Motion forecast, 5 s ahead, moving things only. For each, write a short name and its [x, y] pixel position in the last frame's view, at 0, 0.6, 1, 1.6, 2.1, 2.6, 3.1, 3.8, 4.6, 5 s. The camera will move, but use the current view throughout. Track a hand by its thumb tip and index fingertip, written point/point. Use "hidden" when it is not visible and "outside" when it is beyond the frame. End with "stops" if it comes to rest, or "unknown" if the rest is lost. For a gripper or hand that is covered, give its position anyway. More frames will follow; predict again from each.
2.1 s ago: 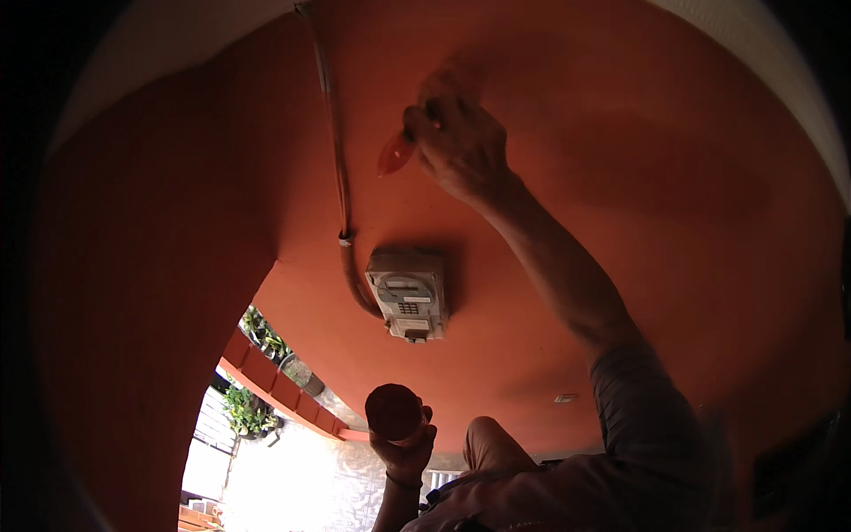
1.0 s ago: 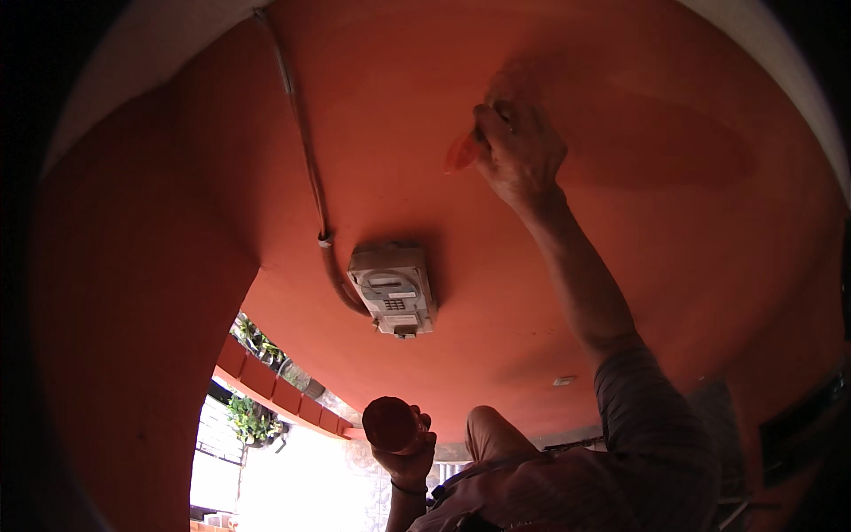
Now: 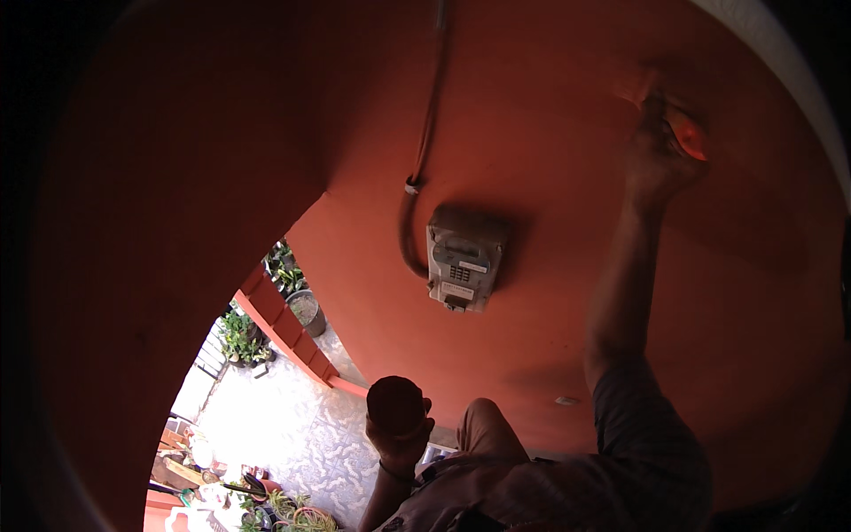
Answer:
orange-handled paintbrush: [668, 113] [514, 110] [537, 86] [502, 121] [697, 203] [534, 166] [446, 182] [667, 253] [553, 172] [408, 161]
small paint cup: [395, 406] [412, 401] [417, 401] [410, 401] [403, 402] [386, 407] [388, 407] [415, 405] [408, 408] [381, 408]
left hand: [371, 409]/[394, 388] [387, 401]/[410, 381] [419, 410]/[418, 380] [386, 402]/[415, 382] [379, 402]/[408, 383] [370, 409]/[392, 386] [368, 408]/[397, 385] [390, 401]/[424, 385] [380, 406]/[409, 388] [358, 408]/[382, 385]
right hand: [646, 93]/[655, 94] [493, 99]/[502, 95] [511, 71]/[520, 65] [483, 116]/[493, 108] [692, 199]/[702, 201] [547, 168]/[544, 158] [447, 180]/[454, 173] [662, 240]/[675, 234] [553, 174]/[556, 155] [412, 169]/[408, 153]

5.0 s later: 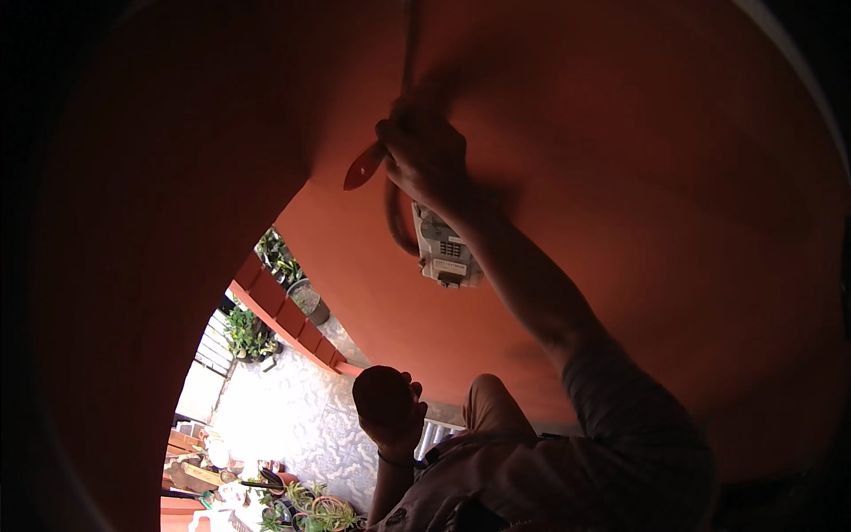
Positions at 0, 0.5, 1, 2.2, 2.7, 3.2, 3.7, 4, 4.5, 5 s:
orange-handled paintbrush: [386, 141] [511, 127] [549, 139] [661, 221] [610, 319] [625, 327] [594, 244] [483, 163] [548, 193] [465, 156]
small paint cup: [382, 396] [398, 393] [400, 391] [391, 394] [411, 392] [427, 389] [433, 394] [423, 399] [418, 401] [425, 399]
left hand: [358, 398]/[381, 373] [396, 397]/[395, 374] [425, 388]/[409, 369] [389, 396]/[396, 378] [429, 394]/[436, 369] [410, 384]/[449, 369] [438, 392]/[453, 379] [429, 393]/[437, 386] [447, 395]/[440, 386] [444, 392]/[436, 377]
right hand: [391, 148]/[384, 132] [490, 118]/[501, 113] [528, 127]/[538, 122] [649, 213]/[665, 206] [623, 321]/[623, 317] [637, 326]/[637, 319] [599, 243]/[612, 234] [468, 160]/[479, 150] [530, 181]/[542, 172] [450, 155]/[458, 149]

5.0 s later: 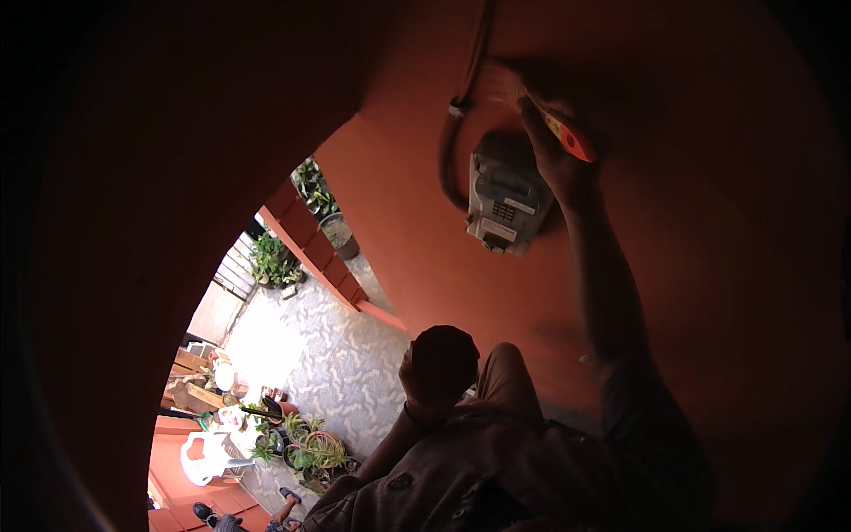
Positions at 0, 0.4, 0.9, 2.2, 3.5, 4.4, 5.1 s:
orange-handled paintbrush: [539, 112] [617, 150] [675, 222] [587, 187] [620, 368] [574, 352] [626, 357]
small paint cup: [444, 359] [425, 358] [394, 364] [410, 360] [528, 347] [535, 358] [541, 357]
left hand: [465, 356]/[460, 338] [393, 348]/[429, 329] [370, 363]/[399, 342] [394, 360]/[420, 335] [525, 341]/[538, 319] [505, 327]/[540, 329] [504, 328]/[543, 330]
right hand: [522, 108]/[532, 104] [602, 137]/[615, 134] [667, 199]/[678, 202] [580, 176]/[591, 165] [598, 369]/[624, 355] [563, 355]/[570, 346] [631, 359]/[641, 349]

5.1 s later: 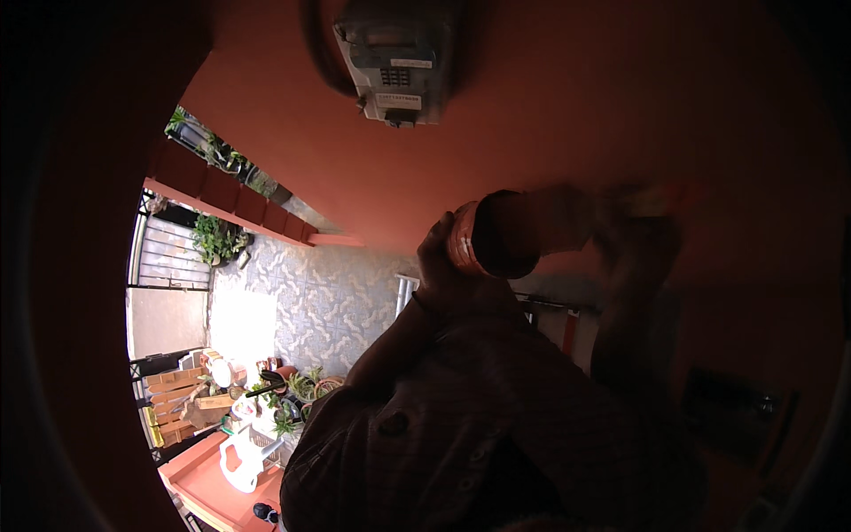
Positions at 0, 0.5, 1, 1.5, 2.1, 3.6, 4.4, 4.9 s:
orange-handled paintbrush: [592, 213] [572, 212] [575, 215] [580, 216] [586, 205] hidden hidden hidden
small paint cup: [492, 235] [483, 229] [479, 227] [484, 227] [481, 212] [487, 204] [485, 215] [480, 213]
left hand: [437, 214]/[484, 204] [502, 243]/[485, 206] [444, 213]/[481, 200] [475, 223]/[491, 208] [430, 201]/[476, 186] [439, 195]/[485, 178] [424, 198]/[478, 184] [425, 200]/[472, 181]
right hand: [599, 214]/[608, 201] [562, 215]/[565, 202] [566, 226]/[576, 204] [573, 224]/[583, 206] [607, 189]/[611, 187] unknown

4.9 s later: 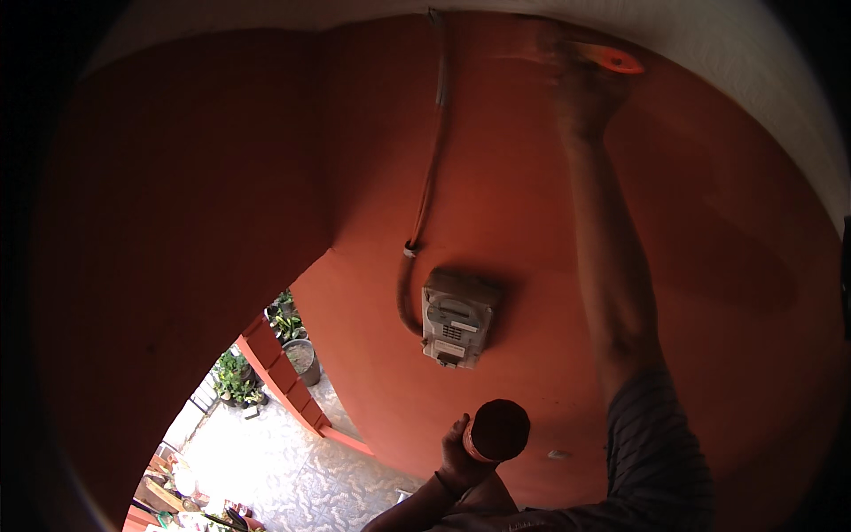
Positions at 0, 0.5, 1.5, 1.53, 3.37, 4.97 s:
orange-handled paintbrush: [569, 49] [659, 86] [746, 151] [735, 146] [519, 68] [501, 28]
small paint cup: [496, 431] [503, 436] [453, 439] [451, 439] [433, 448] [421, 444]
left hand: [459, 416]/[494, 409] [470, 421]/[502, 412] [429, 431]/[460, 420] [427, 431]/[458, 420] [402, 441]/[432, 427] [394, 442]/[421, 424]
right hand: [558, 41]/[560, 43] [653, 74]/[652, 76] [741, 149]/[746, 147] [729, 146]/[732, 140] [520, 64]/[523, 60] [493, 20]/[502, 25]

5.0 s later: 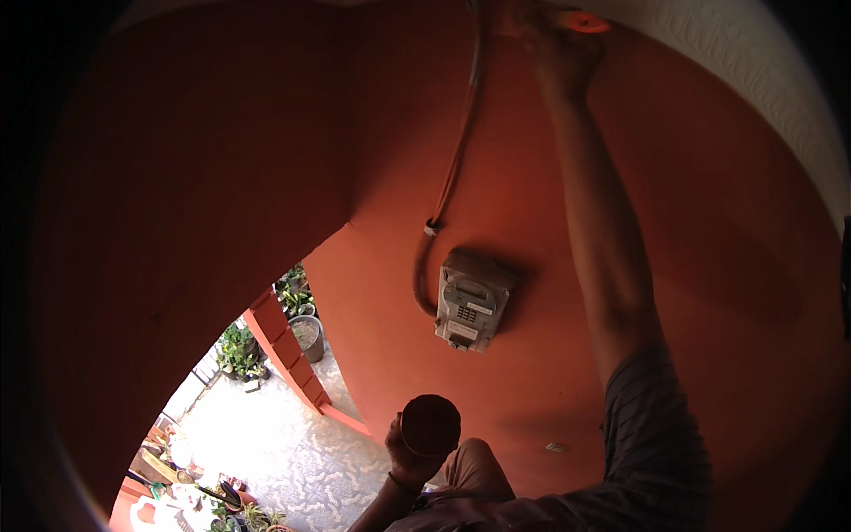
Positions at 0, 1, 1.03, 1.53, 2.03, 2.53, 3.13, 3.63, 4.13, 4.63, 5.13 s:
orange-handled paintbrush: [545, 17] [573, 93] [574, 94] [657, 122] [779, 220] [715, 210] [780, 265] [672, 177] [501, 133] [763, 246] [817, 298]
small paint cup: [429, 426] [433, 434] [431, 433] [424, 427] [424, 427] [420, 426] [423, 428] [416, 433] [394, 440] [407, 433] [426, 430]
left hand: [402, 421]/[431, 404] [414, 428]/[437, 412] [420, 430]/[439, 413] [396, 418]/[428, 408] [398, 418]/[433, 410] [395, 415]/[431, 407] [398, 416]/[439, 412] [391, 422]/[426, 411] [371, 431]/[405, 417] [382, 423]/[421, 416] [406, 419]/[446, 413]
right hand: [538, 9]/[546, 14] [546, 78]/[545, 85] [547, 78]/[546, 84] [644, 118]/[639, 112] [775, 209]/[775, 209] [710, 205]/[717, 198] [782, 256]/[782, 256] [666, 171]/[674, 168] [503, 127]/[507, 122] [760, 237]/[761, 235] [814, 287]/[816, 286]

